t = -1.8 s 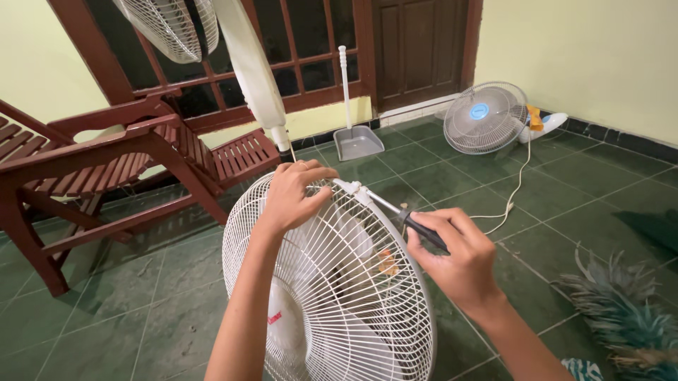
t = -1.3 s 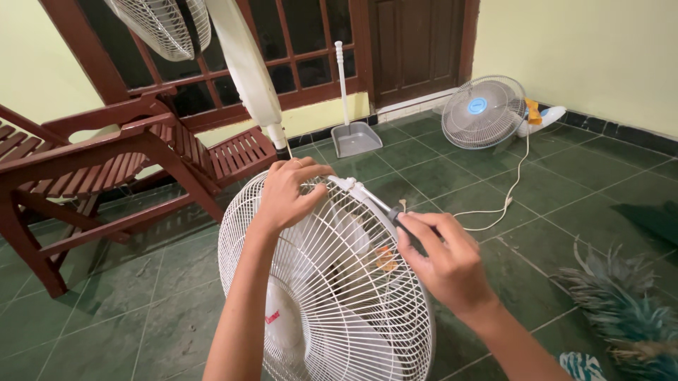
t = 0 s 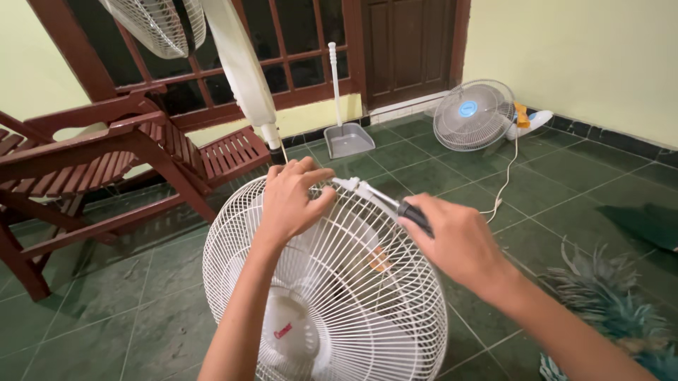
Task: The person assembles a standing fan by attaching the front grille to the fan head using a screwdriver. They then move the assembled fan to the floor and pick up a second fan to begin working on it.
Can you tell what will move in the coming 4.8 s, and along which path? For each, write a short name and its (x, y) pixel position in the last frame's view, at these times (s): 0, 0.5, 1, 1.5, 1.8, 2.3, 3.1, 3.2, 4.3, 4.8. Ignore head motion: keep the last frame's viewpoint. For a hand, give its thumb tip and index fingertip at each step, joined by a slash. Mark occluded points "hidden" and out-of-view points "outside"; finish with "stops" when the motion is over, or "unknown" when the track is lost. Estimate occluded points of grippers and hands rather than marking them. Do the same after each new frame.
white Cosmos fan with red logo: (323, 286) (323, 289) (317, 292) (313, 294) (317, 293) (307, 278) (306, 284) (304, 284) (311, 288) (307, 289)
black-handled screwdriver: (405, 210) (413, 210) (403, 204) (406, 194) (406, 193) (352, 172) (340, 163) (339, 163) (337, 163) (337, 171)
left hand: (327, 190)/(330, 175) (332, 193)/(332, 177) (335, 185)/(327, 173) (325, 190)/(314, 171) (226, 271)/(205, 245) (240, 352)/(226, 335) (241, 359)/(224, 342) (242, 357)/(224, 342) (246, 355)/(227, 339) (247, 354)/(225, 340)
right hand: (403, 225)/(409, 200) (411, 210)/(408, 226) (400, 213)/(401, 199) (392, 202)/(400, 201) (393, 200)/(403, 204) (342, 183)/(351, 168) (334, 207)/(342, 170) (334, 208)/(345, 172) (330, 180)/(331, 171) (325, 205)/(327, 171)

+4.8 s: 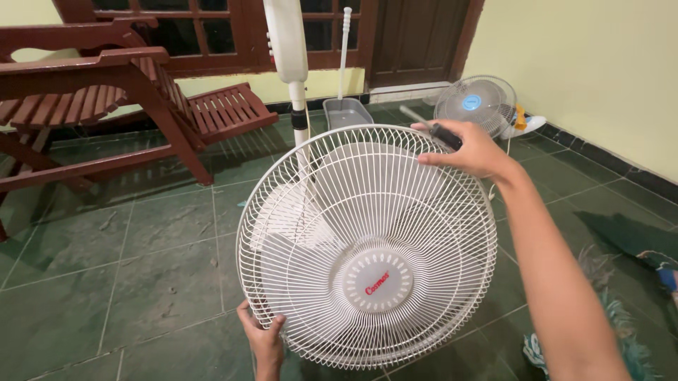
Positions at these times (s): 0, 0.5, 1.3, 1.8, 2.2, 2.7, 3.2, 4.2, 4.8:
white Cosmos fan with red logo: (367, 249) (364, 247) (360, 247) (358, 245) (360, 238) (383, 201) (385, 202) (386, 213) (389, 212)
black-handled screwdriver: (435, 129) (429, 127) (428, 125) (428, 138) (470, 175) (500, 157) hidden hidden hidden
left hand: (282, 313)/(254, 298) (280, 311)/(252, 299) (278, 310)/(252, 299) (273, 309)/(249, 298) (281, 305)/(254, 295) (276, 307)/(271, 293) (279, 308)/(279, 296) (282, 313)/(282, 295) (306, 317)/(303, 302)
right hand: (421, 161)/(416, 129) (412, 164)/(409, 127) (408, 161)/(423, 130) (412, 166)/(420, 125) (447, 198)/(455, 168) (400, 335)/(400, 321) outside outside outside

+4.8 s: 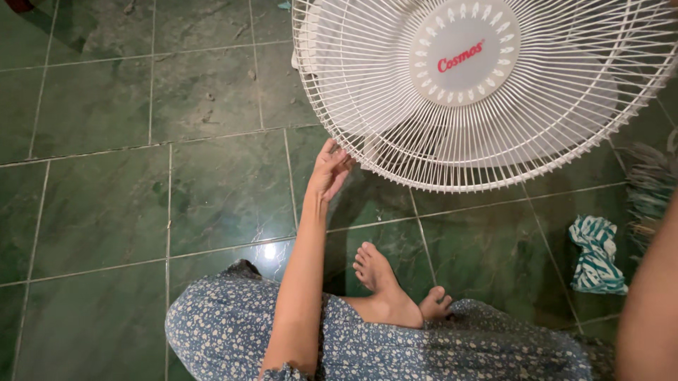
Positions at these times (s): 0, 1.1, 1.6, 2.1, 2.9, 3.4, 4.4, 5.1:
white Cosmos fan with red logo: (471, 51) (457, 66) (449, 70) (455, 61) (458, 54) (469, 53) (461, 68) (389, 19)
left hand: (343, 152)/(342, 137) (350, 155)/(345, 146) (346, 155)/(347, 138) (319, 145)/(341, 120) (333, 156)/(336, 132) (329, 154)/(336, 131) (324, 117)/(314, 105) (318, 125)/(302, 105)
right hand: (368, 248)/(359, 253) (619, 96)/(638, 85) unknown

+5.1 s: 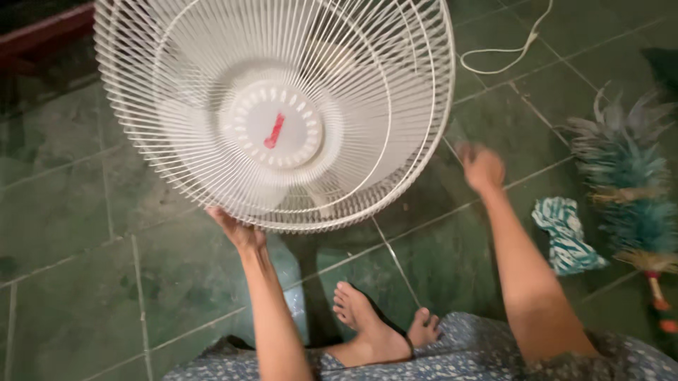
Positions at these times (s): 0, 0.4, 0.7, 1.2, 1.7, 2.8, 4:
white Cosmos fan with red logo: (275, 101) (303, 89) (290, 69) (284, 87) (294, 96) (465, 58) (523, 11)
left hand: (220, 212)/(213, 189) (240, 181)/(241, 179) (228, 182)/(228, 171) (225, 190)/(230, 182) (234, 195)/(244, 185) (278, 131)/(296, 113) outside
right hand: (469, 128)/(468, 141) (396, 123)/(395, 104) (401, 124)/(416, 81) (382, 124)/(400, 72) (354, 178)/(351, 151) (435, 175)/(435, 166) (483, 123)/(486, 120)

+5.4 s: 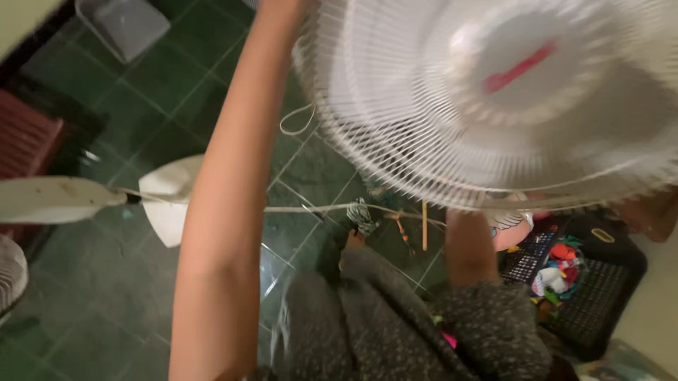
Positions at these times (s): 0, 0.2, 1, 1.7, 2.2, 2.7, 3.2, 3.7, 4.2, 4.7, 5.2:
white Cosmos fan with red logo: (509, 69) (517, 61) outside outside outside outside outside outside outside outside outside
right hand: (451, 144)/(455, 137) (464, 132)/(469, 126) (435, 73)/(438, 68) (444, 0)/outside (437, 4)/(431, 3) (420, 8)/(413, 8) (389, 35)/(381, 35) (428, 41)/(421, 42) (471, 24)/(465, 24) outside outside

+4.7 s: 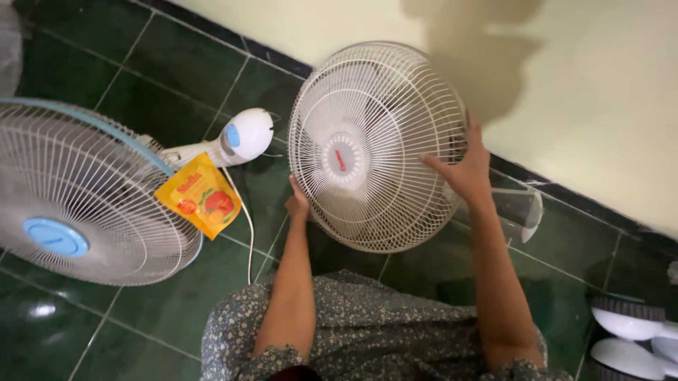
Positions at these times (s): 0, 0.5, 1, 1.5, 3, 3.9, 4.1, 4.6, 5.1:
white Cosmos fan with red logo: (378, 148) (340, 181) (17, 362) stops
white fan with blue hub and rim: (87, 196) (87, 196) (87, 196) (87, 196) outside outside outside (60, 183) (75, 191)
left hand: (301, 181)/(291, 173) (301, 175)/(300, 193) (241, 230)/(214, 232) (147, 278)/(110, 285) (209, 224)/(214, 236) (228, 265)/(180, 282) (230, 275)/(204, 292) (50, 270)/(58, 286) (80, 213)/(118, 194)
right hand: (427, 156)/(470, 108) (415, 168)/(460, 128) (291, 183)/(301, 140) (317, 139)/(324, 101) (164, 174)/(169, 141) (128, 211)/(126, 184) (137, 216)/(137, 192) (199, 221)/(209, 203) (226, 228)/(230, 220)

